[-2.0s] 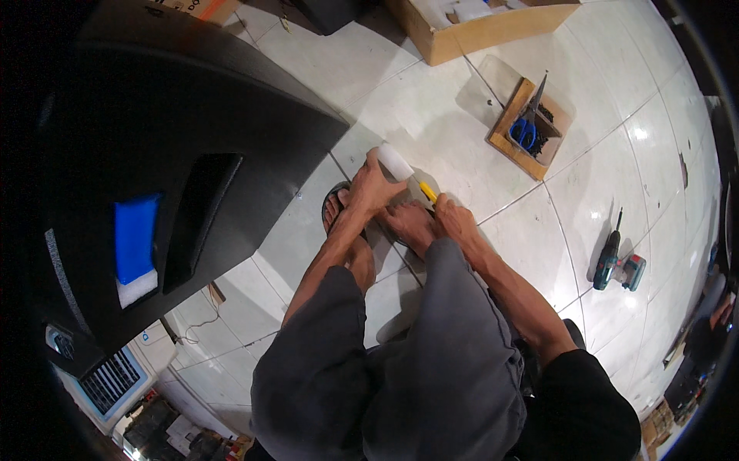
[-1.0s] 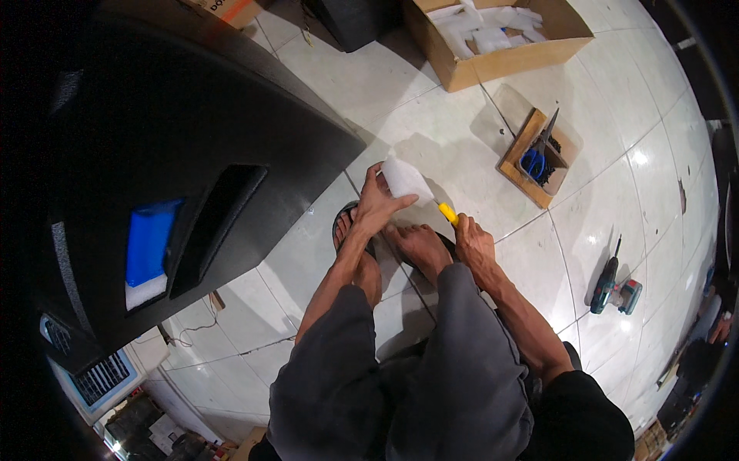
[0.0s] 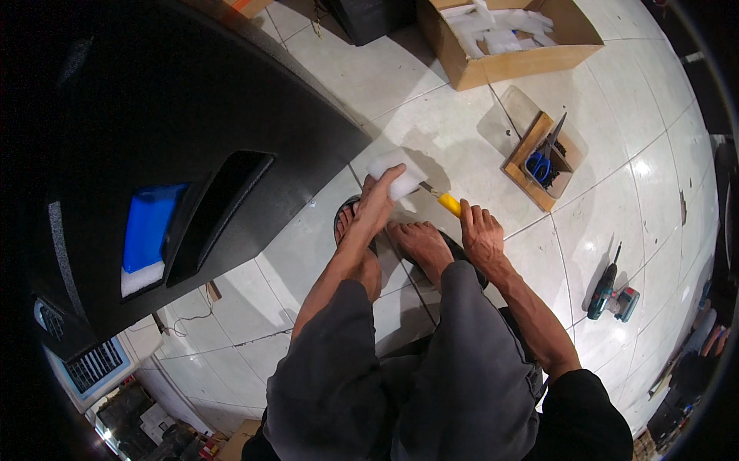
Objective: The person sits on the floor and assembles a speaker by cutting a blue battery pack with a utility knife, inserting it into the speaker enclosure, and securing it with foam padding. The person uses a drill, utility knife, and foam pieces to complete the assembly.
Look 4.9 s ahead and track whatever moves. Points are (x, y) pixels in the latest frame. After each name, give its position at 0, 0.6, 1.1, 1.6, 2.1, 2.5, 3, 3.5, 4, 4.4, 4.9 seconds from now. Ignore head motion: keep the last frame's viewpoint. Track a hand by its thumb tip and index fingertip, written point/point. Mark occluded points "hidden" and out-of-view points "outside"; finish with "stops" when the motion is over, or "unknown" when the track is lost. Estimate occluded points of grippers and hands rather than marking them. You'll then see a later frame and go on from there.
yellow utility knife: (448, 202) (490, 178) (451, 168) (542, 69) (497, 168) (488, 182) (483, 188) (476, 197) stops
white foam block: (396, 175) (402, 181) (411, 193) (404, 190) (404, 190) (400, 194) (282, 237) (294, 274) (295, 288) (230, 250) (206, 196)
thin white foam offcut: hidden hidden (430, 198) (499, 74) outside hidden hidden hidden hidden hidden hidden
blue battery pack: (150, 227) (150, 227) (150, 227) (150, 227) (150, 227) (150, 227) (150, 227) (152, 234) (157, 229) (153, 241) (163, 256)
left hand: (399, 168)/(402, 161) (391, 175)/(403, 167) (411, 184)/(412, 161) (391, 171)/(411, 162) (398, 175)/(411, 164) (405, 188)/(405, 164) (341, 230)/(304, 171) (235, 203)/(170, 179) (209, 185)/(174, 163) (216, 203)/(191, 191) (248, 230)/(226, 233)
right hand: (464, 219)/(465, 201) (481, 196)/(492, 194) (425, 201)/(440, 195) (515, 81)/(521, 91) (489, 177)/(498, 179) (481, 197)/(500, 190) (345, 261)/(333, 186) (410, 246)/(407, 207) (385, 265)/(379, 225) (306, 232)/(302, 173) (264, 173)/(279, 136)

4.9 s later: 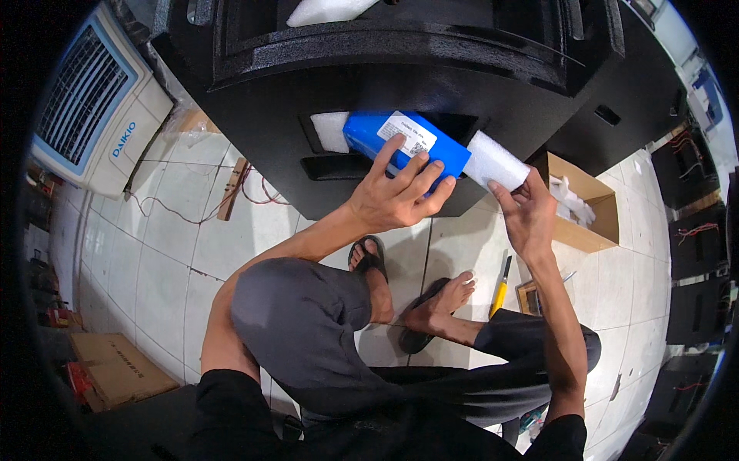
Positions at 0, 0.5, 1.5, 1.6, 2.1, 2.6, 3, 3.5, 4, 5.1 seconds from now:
white foam block: (495, 165) (477, 146) (476, 143) (473, 140) (474, 142) (470, 142) (481, 142) (481, 142) (481, 142) (469, 133)
blue battery pack: (406, 146) (405, 147) (404, 143) (403, 138) (401, 143) (426, 148) (418, 142) (419, 142) (414, 143) (406, 131)
left hand: (439, 196)/(449, 184) (437, 200)/(449, 190) (417, 188)/(443, 171) (410, 183)/(440, 162) (403, 192)/(439, 169) (406, 188)/(453, 96) (401, 183)/(439, 97) (402, 180)/(440, 96) (437, 112)/(420, 24) (444, 92)/(393, 33)
right hand: (494, 182)/(507, 175) (473, 168)/(491, 177) (469, 161)/(479, 170) (467, 155)/(473, 163) (464, 158)/(463, 154) (456, 163)/(460, 156) (415, 191)/(419, 166) (410, 190)/(440, 168) (418, 191)/(445, 162) (438, 153)/(440, 162)

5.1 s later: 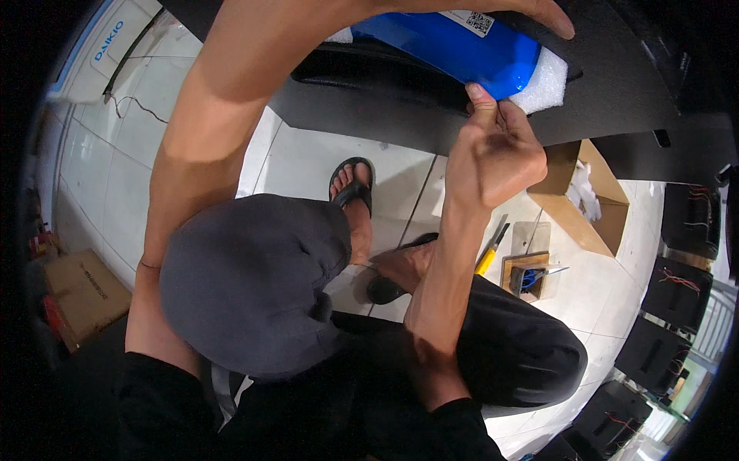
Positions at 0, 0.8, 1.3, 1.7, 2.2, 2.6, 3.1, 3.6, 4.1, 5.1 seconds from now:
white foam block: (544, 82) (536, 80) (556, 85) (556, 68) (538, 71) (537, 70) (534, 68) (530, 66) (521, 60) (530, 64)
blue battery pack: (453, 44) (460, 53) (468, 49) (468, 46) (476, 45) (479, 43) (417, 30) (441, 25) (436, 34) (449, 28)
left hand: (530, 14)/outside (526, 101)/outside (487, 78)/outside (493, 49)/outside (499, 47)/outside (512, 43)/outside (522, 45)/outside (399, 82)/(434, 33) (425, 58)/(433, 22) (417, 48)/(436, 14)
right hand: (484, 90)/(482, 101) (481, 99)/(479, 96) (475, 98)/(481, 85) (475, 74)/(479, 85) (482, 72)/(466, 87) (483, 71)/(475, 76) (492, 60)/(487, 63) (443, 81)/(481, 51) (464, 65)/(479, 34) (458, 62)/(474, 24)

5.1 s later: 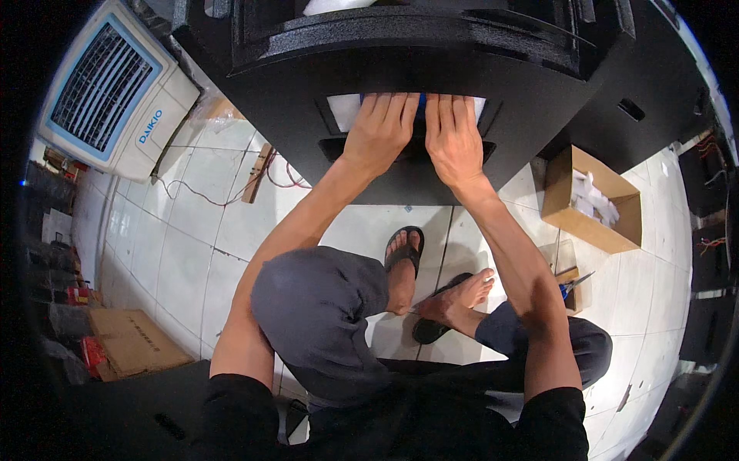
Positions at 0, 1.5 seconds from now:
right hand: (433, 126)/(433, 95) (426, 141)/(442, 116)

